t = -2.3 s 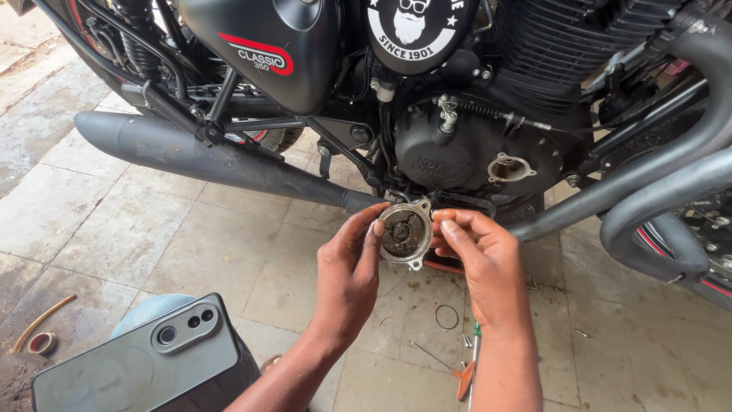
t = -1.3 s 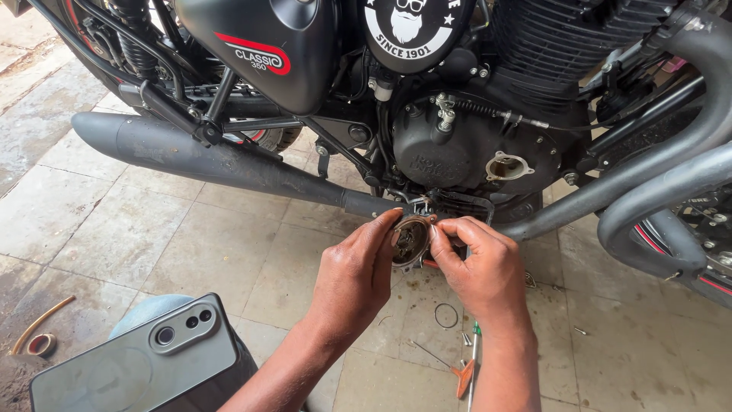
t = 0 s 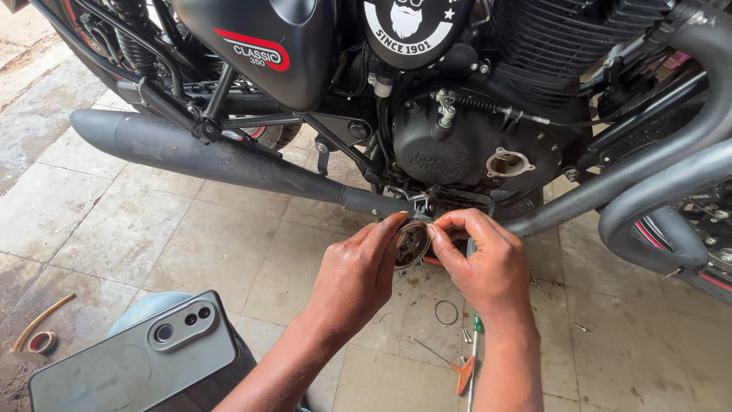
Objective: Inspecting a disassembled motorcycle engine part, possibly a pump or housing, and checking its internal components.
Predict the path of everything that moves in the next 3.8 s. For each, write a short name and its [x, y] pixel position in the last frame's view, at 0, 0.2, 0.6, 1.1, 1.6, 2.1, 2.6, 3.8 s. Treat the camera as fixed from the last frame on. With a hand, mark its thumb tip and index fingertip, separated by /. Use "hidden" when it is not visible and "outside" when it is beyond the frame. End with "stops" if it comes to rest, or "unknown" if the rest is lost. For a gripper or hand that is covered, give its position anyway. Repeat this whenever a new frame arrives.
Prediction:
round metal oil filter cover with three bolt ears: [408, 243] [408, 243] [405, 241] [399, 232] [389, 227] [388, 227] [389, 228] [403, 241]
left hand: [398, 239]/[403, 215] [397, 238]/[403, 213] [392, 239]/[398, 213] [381, 229]/[387, 204] [371, 224]/[373, 200] [367, 227]/[370, 199] [370, 225]/[373, 199] [397, 240]/[393, 228]
right hand: [433, 229]/[445, 223] [431, 229]/[442, 221] [424, 230]/[438, 225] [419, 232]/[433, 224] [433, 253]/[425, 251] [413, 255]/[409, 257] [426, 246]/[425, 248] [422, 234]/[424, 221]

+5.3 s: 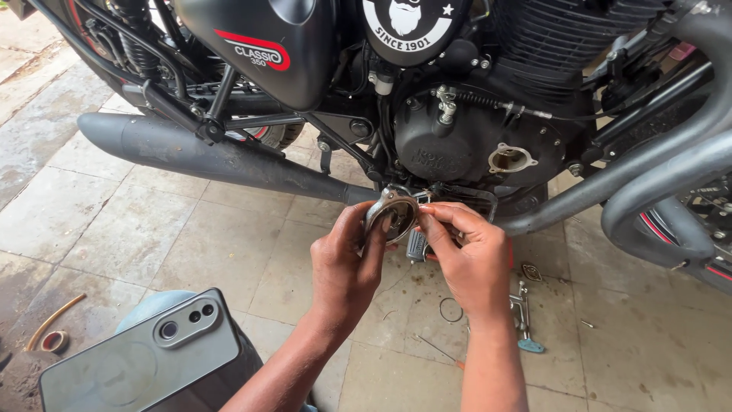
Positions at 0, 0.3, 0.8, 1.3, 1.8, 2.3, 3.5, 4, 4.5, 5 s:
round metal oil filter cover with three bolt ears: [392, 220] [397, 220] [394, 221] [387, 217] [376, 208] [393, 217] [398, 227] [400, 233] [408, 243] [426, 240]
left hand: [384, 222]/[381, 205] [387, 225]/[385, 208] [387, 226]/[382, 208] [377, 222]/[372, 203] [367, 213]/[366, 194] [383, 215]/[388, 205] [398, 225]/[391, 200] [397, 233]/[394, 205] [407, 240]/[406, 215] [372, 208]/[390, 207]
right hand: [424, 217]/[419, 206] [426, 218]/[423, 210] [413, 217]/[428, 207] [401, 222]/[420, 212] [431, 229]/[427, 223] [425, 222]/[421, 208] [404, 226]/[405, 204] [394, 233]/[393, 215] [449, 241]/[459, 230] [442, 232]/[437, 222]

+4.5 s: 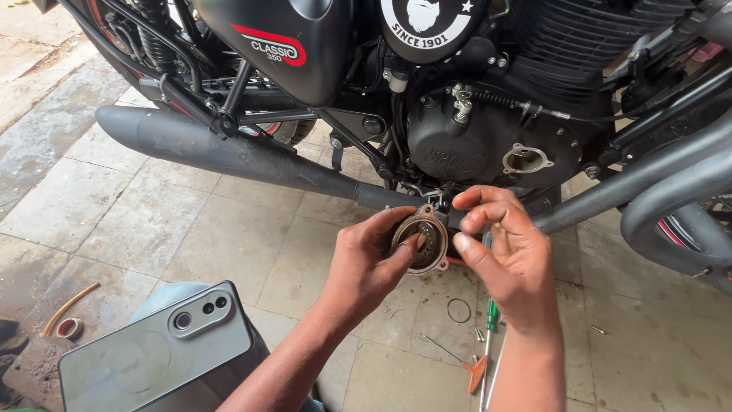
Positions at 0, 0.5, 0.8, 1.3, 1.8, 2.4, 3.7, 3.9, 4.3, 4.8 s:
round metal oil filter cover with three bolt ears: [420, 243] [438, 240] [432, 223] [414, 242] [416, 250] [411, 264] [417, 265] [416, 261] [420, 264] [418, 268]
left hand: [418, 240]/[418, 214] [383, 206]/[401, 206] [400, 211]/[412, 206] [402, 233]/[409, 211] [406, 243]/[414, 221] [403, 257]/[416, 235] [413, 256]/[419, 242] [415, 253]/[421, 240] [415, 252]/[423, 237] [411, 257]/[421, 238]
right hand: [462, 242]/[473, 231] [454, 232]/[449, 223] [449, 224]/[447, 215] [446, 235]/[441, 211] [445, 244]/[440, 226] [432, 246]/[437, 241] [442, 251]/[441, 236] stops

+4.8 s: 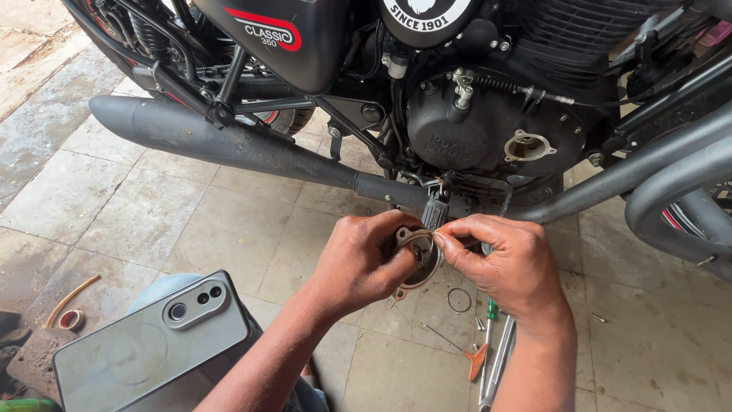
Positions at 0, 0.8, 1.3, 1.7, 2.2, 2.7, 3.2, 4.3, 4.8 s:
round metal oil filter cover with three bolt ears: [416, 257] [422, 258] [426, 266] [427, 260] [424, 265] [434, 243] [414, 223] [426, 216] [426, 214]
left hand: [409, 246]/[420, 227] [412, 245]/[422, 231] [417, 253]/[423, 244] [428, 238]/[427, 234] [414, 217]/[423, 234] [415, 218]/[418, 222] [391, 211]/[401, 214] [395, 199]/[424, 211] [401, 208]/[423, 202]
right hand: [441, 239]/[443, 227] [447, 242]/[445, 227] [438, 233]/[445, 226] [438, 249]/[440, 221] [429, 247]/[425, 228] [439, 228]/[441, 214] [436, 221]/[435, 209] [450, 208]/[450, 190] [460, 204]/[454, 189]

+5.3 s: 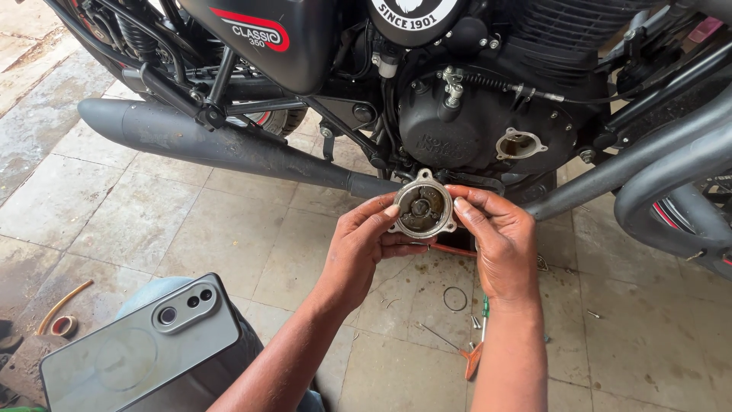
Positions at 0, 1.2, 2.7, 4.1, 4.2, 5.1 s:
round metal oil filter cover with three bolt ears: [422, 208] [429, 217] [400, 227] [410, 227] [410, 226] [405, 228]
left hand: [391, 205]/[417, 195] [397, 208]/[421, 202] [399, 219]/[395, 213] [408, 220]/[400, 221] stops
right hand: [460, 203]/[451, 187] [461, 202]/[457, 186] [431, 210]/[427, 189] [414, 207]/[406, 181] [415, 205]/[408, 179] [436, 208]/[422, 183]

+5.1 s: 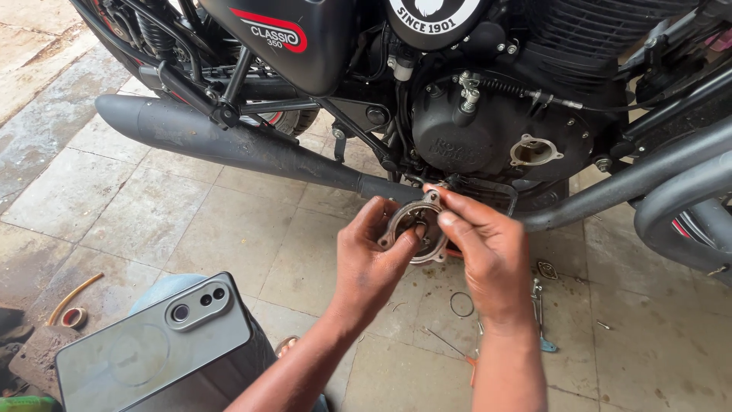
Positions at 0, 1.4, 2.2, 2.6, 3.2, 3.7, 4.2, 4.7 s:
round metal oil filter cover with three bolt ears: [417, 232] [419, 242] [417, 252] [420, 252] [422, 257] [427, 260] stops
left hand: [418, 227]/[410, 222] [422, 244]/[423, 229] [417, 253]/[417, 243] [416, 252]/[421, 239] [421, 257]/[421, 246] [424, 261]/[424, 250] stops
right hand: [451, 212]/[437, 187] [450, 235]/[452, 224] [443, 233]/[456, 236] [473, 224]/[470, 208] [451, 239]/[457, 222] [453, 236]/[455, 220] [469, 217]/[464, 216] [450, 226]/[451, 223]

